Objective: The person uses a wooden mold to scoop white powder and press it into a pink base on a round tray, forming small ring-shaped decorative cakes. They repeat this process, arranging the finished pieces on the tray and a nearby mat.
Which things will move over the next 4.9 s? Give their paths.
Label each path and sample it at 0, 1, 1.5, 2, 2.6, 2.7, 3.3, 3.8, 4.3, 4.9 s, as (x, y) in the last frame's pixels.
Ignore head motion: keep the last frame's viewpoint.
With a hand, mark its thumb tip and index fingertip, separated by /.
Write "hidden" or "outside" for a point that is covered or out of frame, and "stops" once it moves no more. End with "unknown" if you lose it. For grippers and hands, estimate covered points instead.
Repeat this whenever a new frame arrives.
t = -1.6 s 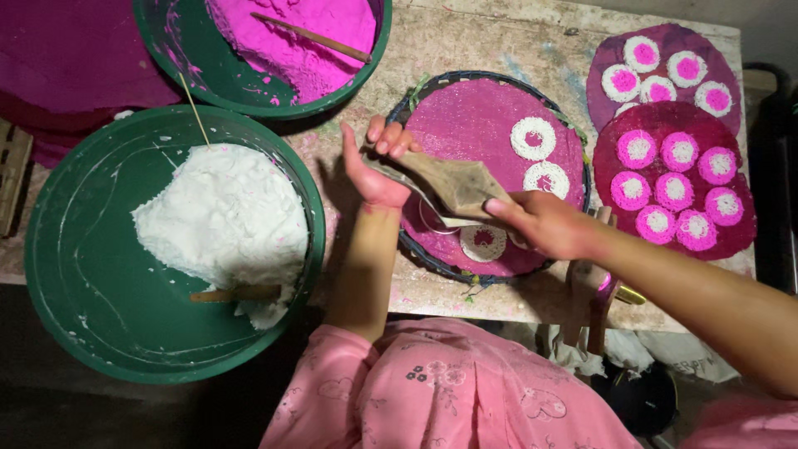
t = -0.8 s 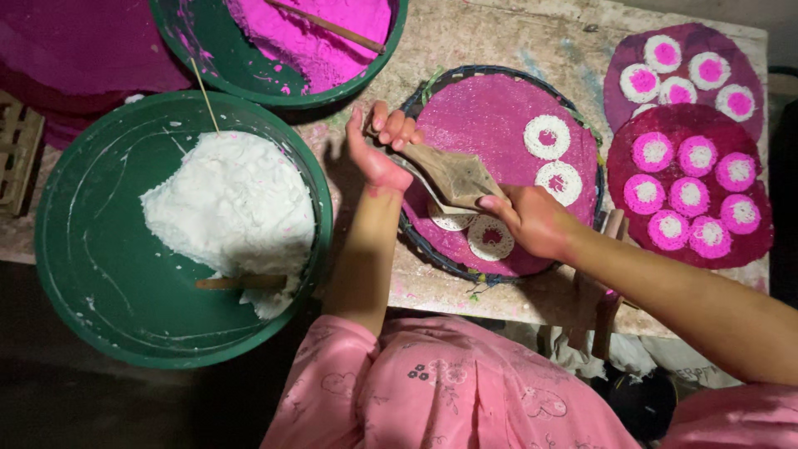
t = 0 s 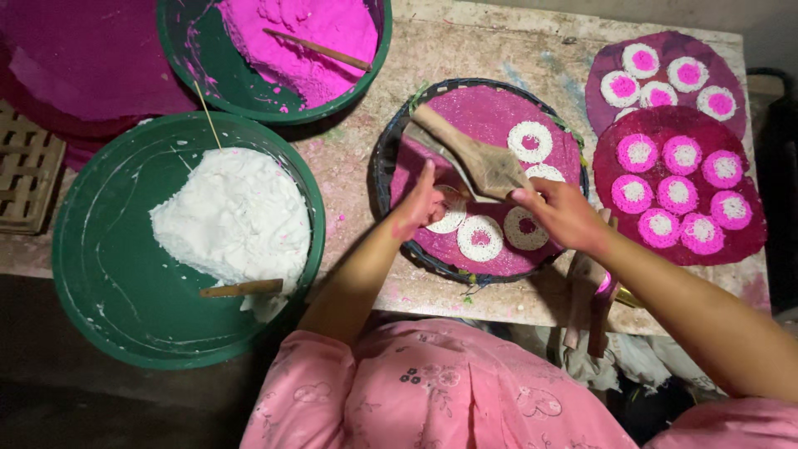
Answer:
wooden dough press with brass barrel: (476, 187) (627, 220) (431, 316) (290, 388) (188, 308) (154, 294) (94, 311) (108, 300) (130, 297) (161, 264)
wooden press plunger: (493, 171) (662, 228) (493, 338) (332, 393) (205, 228) (154, 210) (36, 248) (51, 239) (106, 227) (150, 209)
thin white guide ring: (444, 208) (488, 179) (497, 189) stops
flat wooden spatula: (242, 288) (242, 288) (242, 288) (242, 288) (242, 288) (242, 288) (176, 257) (250, 279) (215, 246) (183, 257)
left hand: (435, 160)/(452, 165) (487, 210)/(494, 130) (478, 351)/(514, 306) (289, 388)/(289, 376) (202, 320)/(234, 312) (176, 300)/(193, 286) (119, 286)/(60, 282) (131, 282)/(78, 277) (169, 280)/(77, 259) (190, 258)/(156, 230)
right hand: (518, 193)/(524, 200) (661, 267)/(605, 266) (536, 346)/(557, 284) (353, 417)/(321, 388) (202, 202)/(148, 190) (207, 209)/(156, 179) (202, 261)/(199, 254) (271, 281)/(274, 282) (248, 231)/(247, 234) (259, 242)/(231, 228)

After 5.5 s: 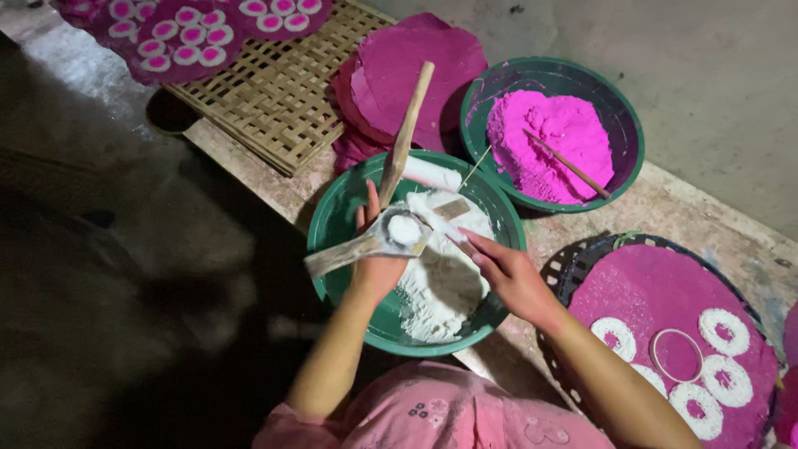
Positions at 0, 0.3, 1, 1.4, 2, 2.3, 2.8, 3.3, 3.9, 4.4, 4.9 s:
wooden dough press with brass barrel: (400, 232) (388, 244) (375, 255) (383, 259) (309, 195) (490, 293) (613, 374) (742, 369) (753, 376) (713, 362) (714, 331)
wooden press plunger: (401, 162) (413, 183) (414, 207) (419, 219) (322, 135) (581, 253) outside outside outside (746, 355) (751, 339)
flat wooden spatula: (449, 229) (452, 261) (417, 253) (406, 262) (391, 283) (430, 299) stops
left hand: (413, 239)/(403, 202) (396, 244)/(365, 191) (387, 264)/(372, 211) (396, 267)/(385, 216) (342, 207)/(339, 192) (490, 322)/(515, 315) (620, 416)/(643, 370) outside (717, 263)/(731, 267) (674, 254)/(683, 263) (696, 231)/(701, 244)
right hand: (469, 261)/(458, 235) (482, 273)/(466, 257) (489, 272)/(457, 241) (435, 278)/(423, 258) (432, 302)/(413, 277) (621, 259)/(547, 199) outside outside/(773, 446) outside (785, 396)/(763, 437) (773, 376)/(755, 397)

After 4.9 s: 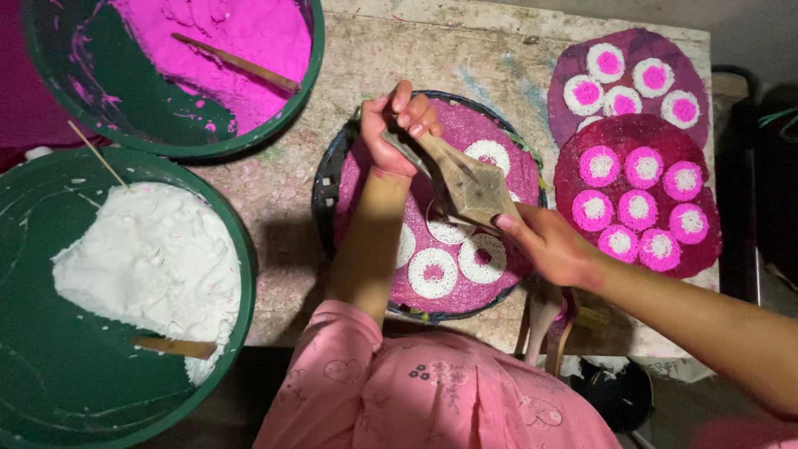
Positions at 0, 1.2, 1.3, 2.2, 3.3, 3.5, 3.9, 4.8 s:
wooden dough press with brass barrel: (446, 200) (650, 225) (645, 229) (562, 235) (522, 236) (418, 274) (379, 264) (369, 259)
wooden press plunger: (476, 190) (714, 243) (711, 249) (615, 251) (567, 247) (452, 251) (390, 234) (380, 233)
thin white guide ring: (450, 220) (428, 187) (388, 172) (371, 213) (383, 249) stops
left hand: (382, 96)/(395, 109) (429, 220)/(422, 144) (391, 194)/(363, 131) (358, 251)/(353, 232) (391, 274)/(361, 207) (321, 210)/(367, 169) (250, 180)/(286, 196) (261, 178)/(286, 194)
right hand: (502, 218)/(508, 233) (730, 309)/(637, 260) (727, 314)/(635, 265) (632, 308)/(557, 263) (585, 300)/(524, 284) (494, 281)/(481, 305) (416, 252)/(446, 266) (406, 252)/(421, 252)

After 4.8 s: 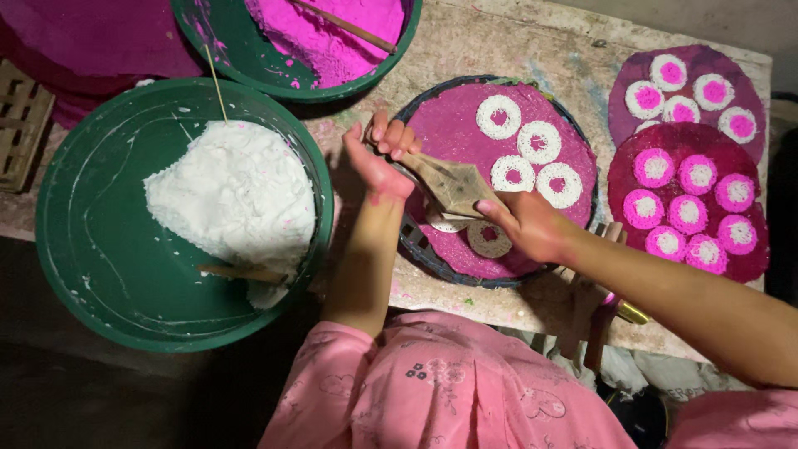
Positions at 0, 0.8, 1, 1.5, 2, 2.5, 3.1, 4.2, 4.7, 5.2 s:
wooden dough press with brass barrel: (443, 210) (579, 172) (644, 202) (520, 244) (375, 394) (32, 352) (91, 265) (130, 243) (116, 278) (123, 269)
wooden press plunger: (458, 186) (621, 173) (674, 211) (579, 278) (424, 413) (292, 322) (52, 192) (96, 165) (79, 205) (86, 205)
thin white guide ring: (446, 212) (452, 206) (458, 181) (467, 157) stops
flat wooden spatula: (242, 273) (242, 273) (242, 273) (242, 273) (242, 273) (242, 273) (242, 273) (242, 273) (257, 248) (296, 241)
left hand: (358, 120)/(376, 139) (455, 237)/(457, 165) (457, 212)/(453, 136) (539, 271)/(577, 247) (350, 380)/(365, 348) (72, 418)/(143, 352) (124, 252)/(93, 236) (167, 243)/(94, 205) (151, 267)/(87, 255) (152, 262)/(92, 247)
right hand: (482, 204)/(488, 213) (639, 219)/(597, 236) (684, 257)/(624, 247) (588, 332)/(600, 290) (449, 448)/(452, 389) (328, 296)/(320, 254) (91, 244)/(47, 220) (133, 265)/(62, 269) (266, 261)/(271, 256) (324, 242)/(324, 239)

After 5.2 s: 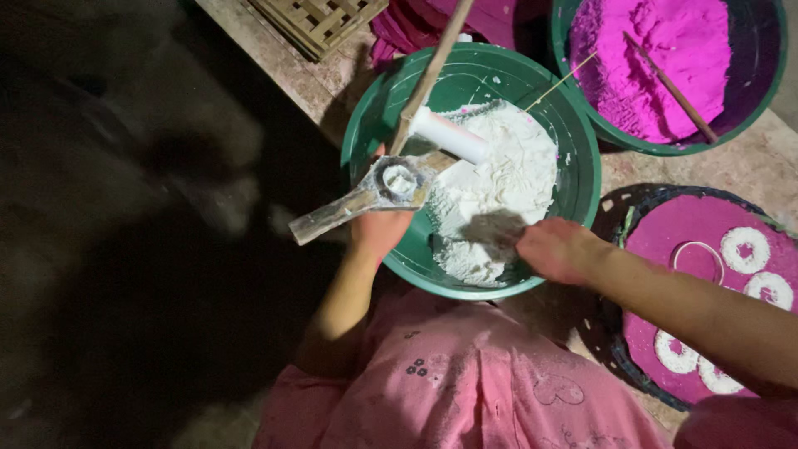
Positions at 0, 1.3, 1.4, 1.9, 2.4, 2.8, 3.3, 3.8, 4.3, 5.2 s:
wooden dough press with brass barrel: (397, 182) (445, 208) (458, 200) (424, 173) (433, 156) (467, 173) (502, 256) (460, 199) (459, 183) (595, 342)
wooden press plunger: (415, 117) (489, 153) (504, 145) (458, 93) (446, 81) (530, 106) (756, 268) (630, 198) (619, 187) outside
flat wooden spatula: (501, 239) (493, 213) (474, 203) (451, 173) (463, 187) (474, 247) stops
left hand: (422, 191)/(389, 150) (449, 219)/(452, 177) (471, 219)/(466, 161) (443, 181)/(411, 125) (444, 157)/(427, 105) (476, 210)/(494, 191) (531, 301)/(565, 233) (479, 228)/(517, 187) (466, 210)/(513, 174) (569, 376)/(587, 340)
right hand: (533, 258)/(530, 255) (572, 251)/(569, 243) (522, 251)/(526, 251) (494, 233)/(482, 179) (495, 227)/(488, 191) (578, 212)/(577, 148) (731, 262)/outside (609, 211)/(667, 143) (604, 196)/(669, 129) outside

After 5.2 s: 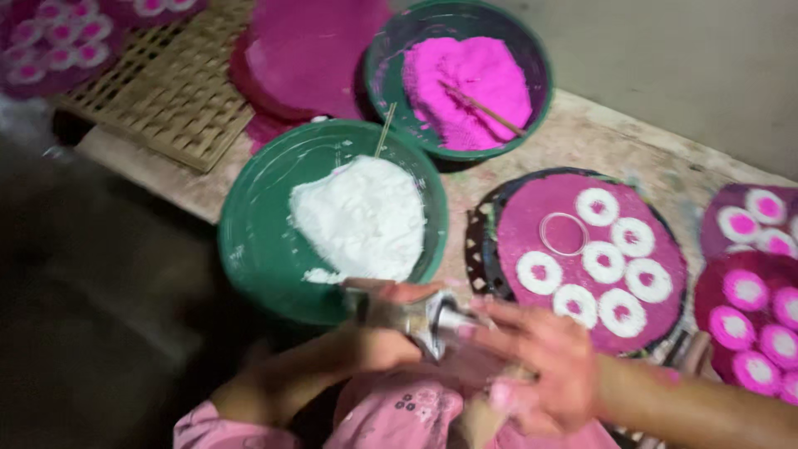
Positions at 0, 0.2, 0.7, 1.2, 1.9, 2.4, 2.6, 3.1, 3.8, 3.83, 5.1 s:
wooden dough press with brass barrel: (424, 318) (487, 353) (610, 288) (695, 316) (698, 307) (675, 292) (588, 285) (572, 234) (569, 225) (569, 225) (736, 283)
wooden press plunger: (486, 368) (528, 404) (670, 323) (737, 365) (750, 353) (721, 330) (624, 295) (601, 222) (595, 212) (592, 211) (796, 307)
thin white guide ring: (562, 234) (562, 234) (562, 234) (562, 234) (553, 248) (556, 249) (553, 250) (553, 250) (553, 250) (553, 250) (540, 265)
round basket tray with pink liner: (583, 264) (583, 264) (589, 257) (559, 256) (575, 249) stops
left hand: (445, 359)/(455, 324) (490, 395)/(512, 358) (557, 281)/(588, 235) (487, 250)/(473, 224) (544, 282)/(545, 220) (558, 269)/(554, 210) (564, 180)/(607, 175) (512, 156)/(523, 162) (520, 144)/(530, 151) (518, 143)/(527, 151) (540, 291)/(550, 228)
right hand: (501, 398)/(484, 384) (544, 407)/(532, 374) (644, 391)/(615, 352) (674, 397)/(651, 369) (678, 383)/(657, 354) (669, 370)/(648, 339) (656, 330)/(606, 337) (632, 235)/(638, 288) (618, 230)/(620, 257) (614, 231)/(617, 259) outside/(738, 317)

